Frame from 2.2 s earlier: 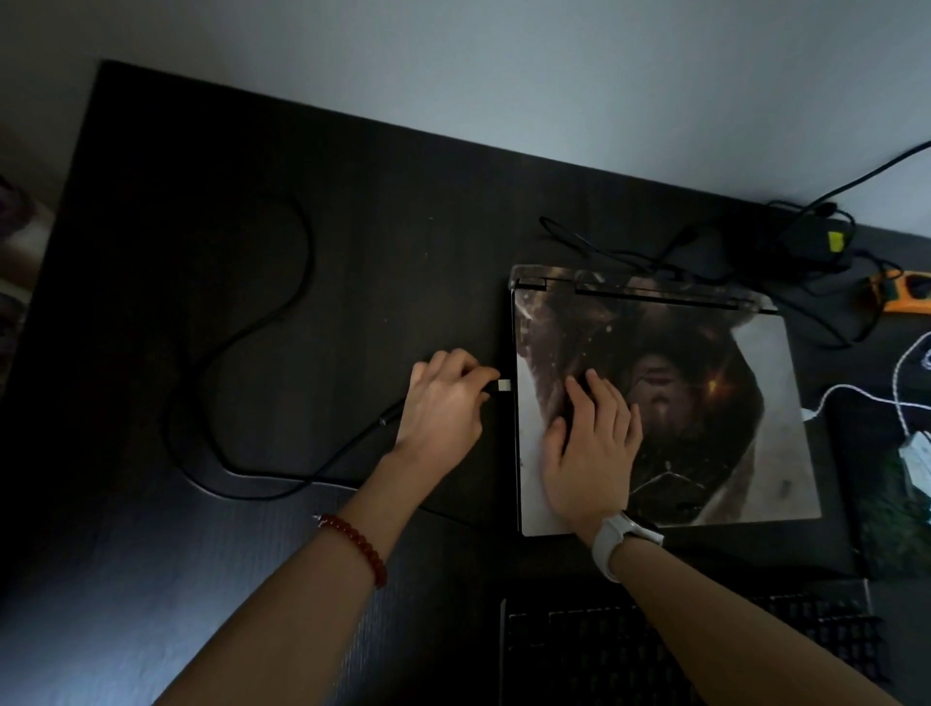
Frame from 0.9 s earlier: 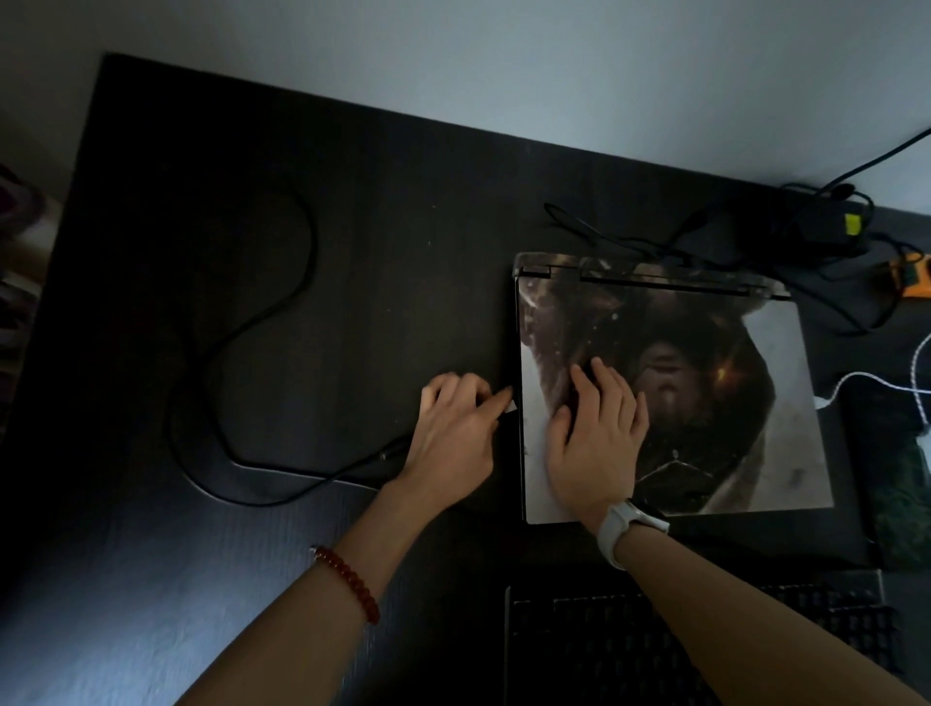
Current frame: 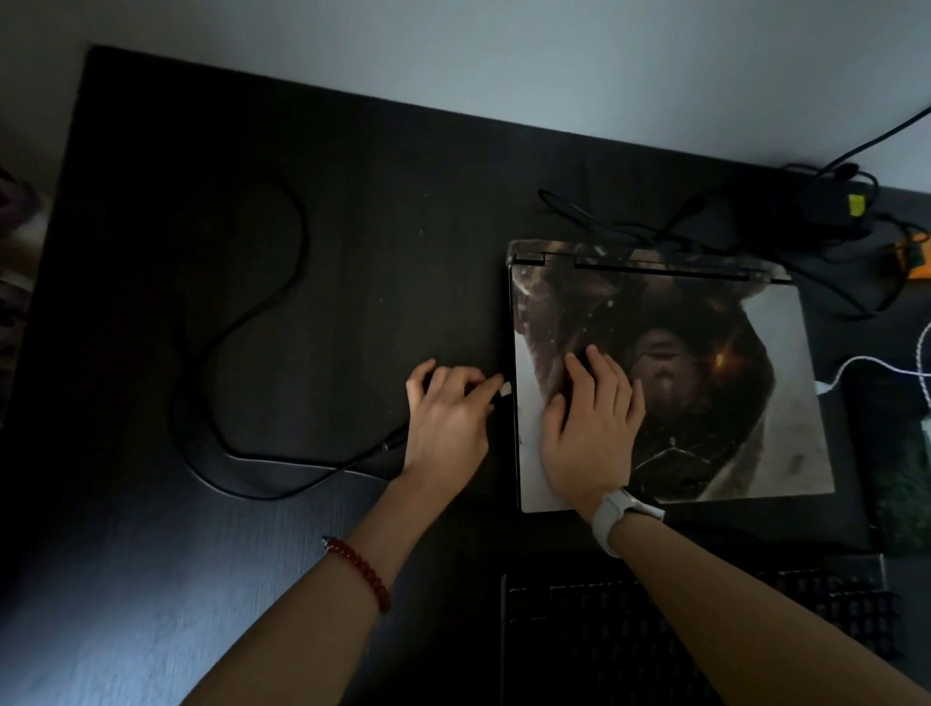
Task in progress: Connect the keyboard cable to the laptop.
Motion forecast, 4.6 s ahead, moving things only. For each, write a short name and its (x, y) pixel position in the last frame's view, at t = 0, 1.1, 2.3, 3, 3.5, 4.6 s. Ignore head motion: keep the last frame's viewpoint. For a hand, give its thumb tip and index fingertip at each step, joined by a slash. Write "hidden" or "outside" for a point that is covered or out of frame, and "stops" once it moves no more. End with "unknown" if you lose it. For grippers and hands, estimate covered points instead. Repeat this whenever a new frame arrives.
black USB keyboard cable: (391, 443) (389, 421) (388, 422) (383, 438) (390, 431) (391, 418)
left hand: (474, 412)/(491, 380) (468, 410)/(494, 382) (472, 404)/(495, 380) (472, 385)/(480, 362) (490, 397)/(489, 383) (487, 399)/(493, 382)

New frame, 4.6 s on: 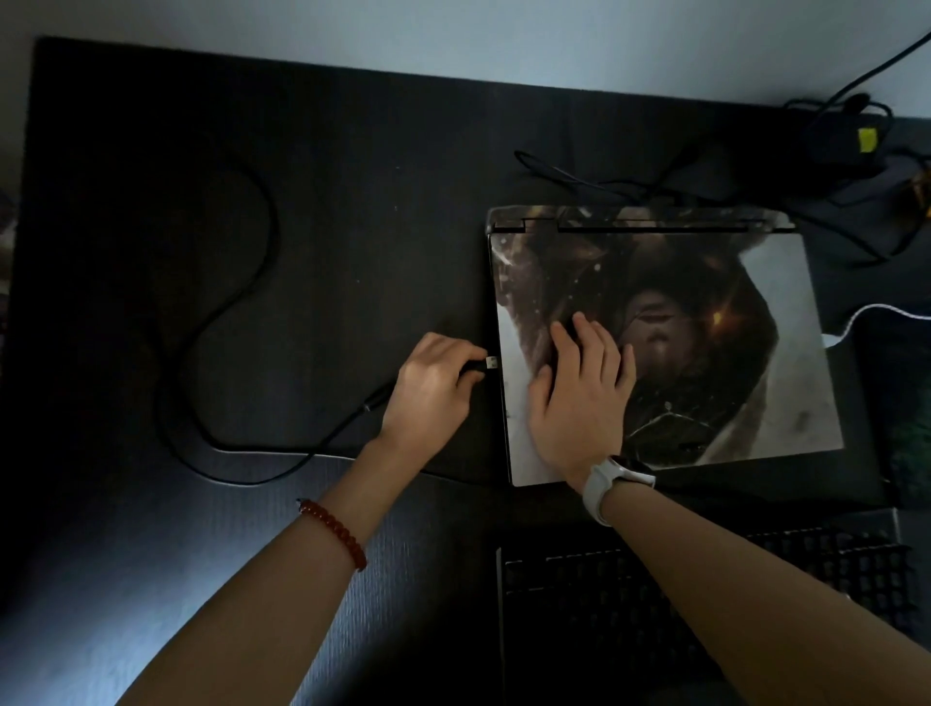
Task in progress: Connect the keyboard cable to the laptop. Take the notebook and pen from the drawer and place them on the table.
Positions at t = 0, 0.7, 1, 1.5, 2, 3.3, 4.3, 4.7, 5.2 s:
left hand: (473, 375)/(478, 357) (473, 375)/(481, 354) (470, 377)/(478, 356) (472, 376)/(482, 357) (475, 376)/(477, 345) (473, 380)/(481, 357) outside outside outside
right hand: (546, 366)/(560, 329) (543, 366)/(559, 329) (545, 367)/(559, 330) (545, 367)/(559, 330) (544, 366)/(559, 330) (542, 367)/(554, 333) outside outside outside

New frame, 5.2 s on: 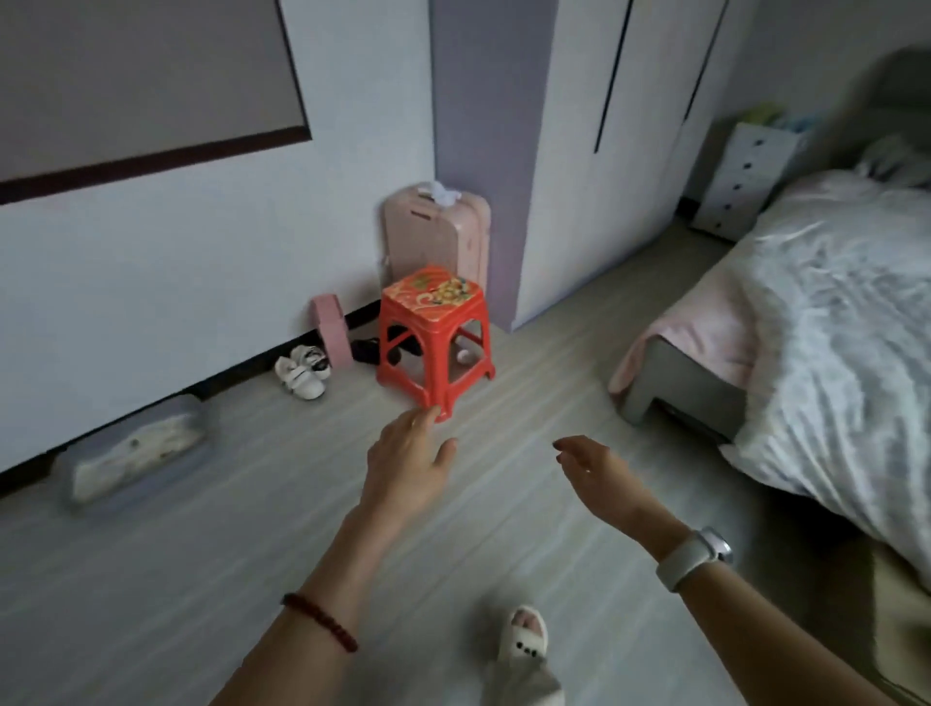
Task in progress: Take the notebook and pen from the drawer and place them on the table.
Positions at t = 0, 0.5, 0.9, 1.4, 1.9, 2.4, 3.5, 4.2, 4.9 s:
left hand: (450, 435)/(435, 403) (517, 240)/(512, 236) (555, 172)/(552, 169) (667, 127)/(668, 127) (701, 110)/(702, 110) (753, 104)/(754, 105) (754, 135)/(759, 127) (749, 140)/(750, 139) (747, 147)/(739, 149)
right hand: (561, 453)/(550, 444) (591, 251)/(586, 251) (596, 200)/(592, 203) (690, 161)/(685, 166) (728, 133)/(723, 137) (782, 122)/(777, 126) (762, 144)/(760, 150) (765, 141)/(768, 141) (764, 149)/(764, 153)

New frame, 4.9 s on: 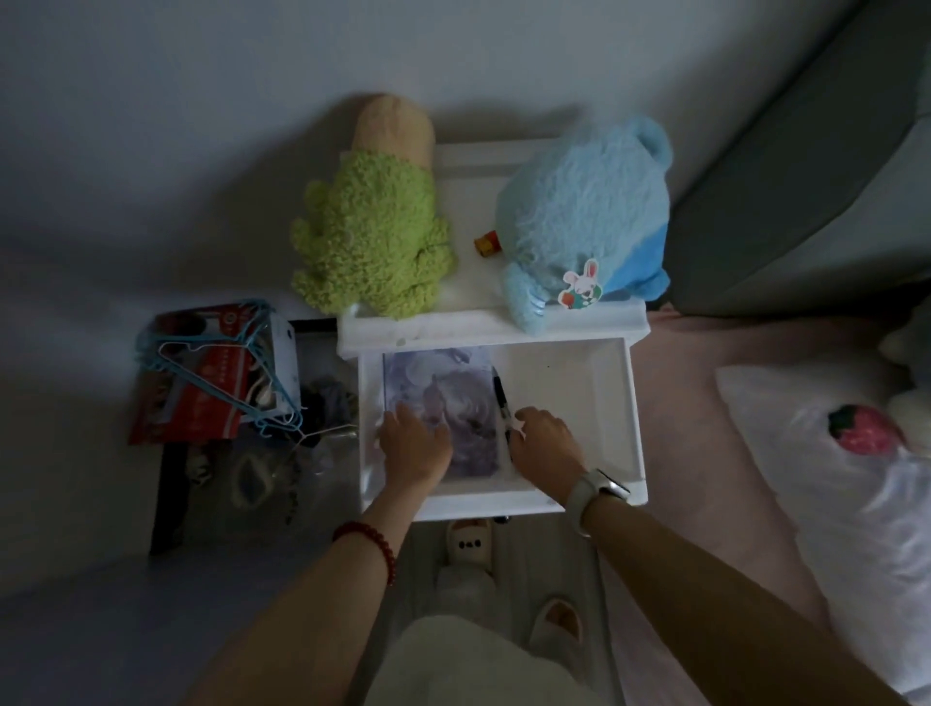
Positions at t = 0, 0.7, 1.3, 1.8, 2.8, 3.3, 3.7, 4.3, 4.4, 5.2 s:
white drawer with black knob: (500, 431) (500, 431) (500, 431) (500, 431) (492, 397) (471, 374) (544, 464) hidden hidden hidden
purple illustrated notebook: (442, 409) (477, 409) (492, 456) (465, 484) (278, 406) (331, 393) (791, 607) hidden hidden hidden
black pen: (503, 406) (529, 388) (605, 445) outside (229, 538) (246, 522) hidden hidden hidden hidden
left hand: (439, 416)/(406, 400) (454, 398)/(421, 400) (453, 452)/(460, 435) (427, 471)/(428, 452) (291, 424)/(242, 417) (322, 404)/(306, 401) (678, 539)/(688, 537) unknown
right hand: (514, 426)/(518, 414) (527, 408)/(531, 408) (566, 432)/(562, 394) (464, 498)/(454, 487) (515, 443)/(478, 429) (484, 399)/(469, 372) (835, 628)/(832, 637) unknown

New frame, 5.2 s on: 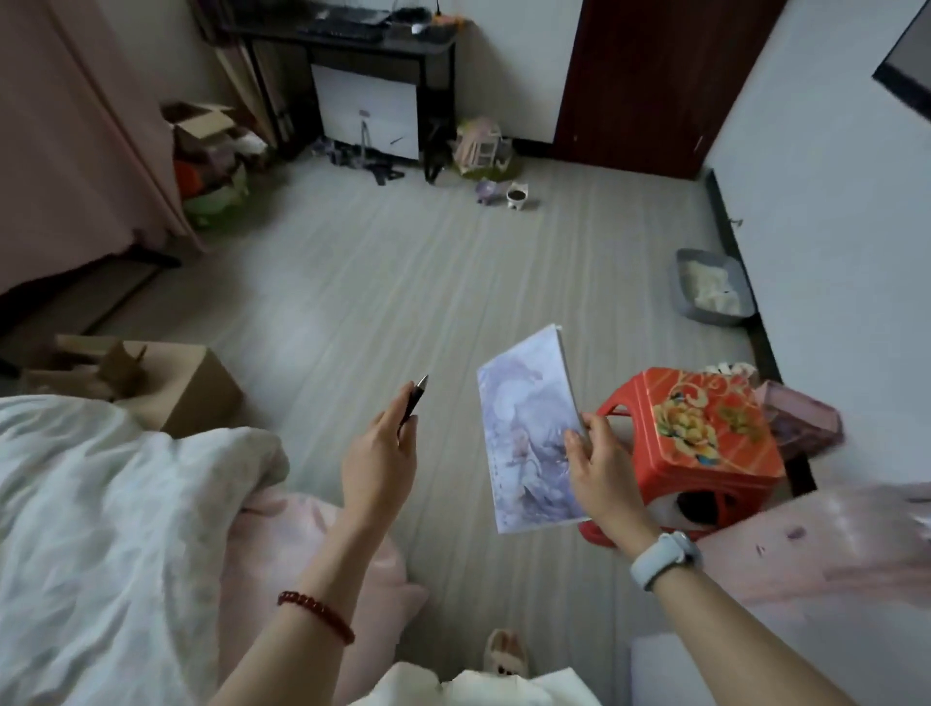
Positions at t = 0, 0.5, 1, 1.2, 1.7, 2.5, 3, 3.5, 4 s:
purple illustrated notebook: (531, 434) (462, 216) (427, 105) (410, 69) (342, 33) outside (264, 16) (264, 24) (259, 15)
black pen: (409, 408) (376, 206) (361, 92) (345, 55) (284, 28) outside outside (248, 13) (278, 20)
left hand: (410, 417)/(410, 379) (377, 210)/(376, 192) (359, 98)/(363, 91) (346, 59)/(346, 51) (286, 31)/(279, 25) outside outside (244, 14)/(247, 14) (263, 17)/(265, 17)
right hand: (570, 430)/(571, 423) (484, 208)/(485, 210) (442, 98)/(443, 102) (422, 61)/(423, 66) (352, 27)/(353, 30) outside (269, 15)/(272, 20) (273, 22)/(278, 28) (282, 14)/(281, 17)

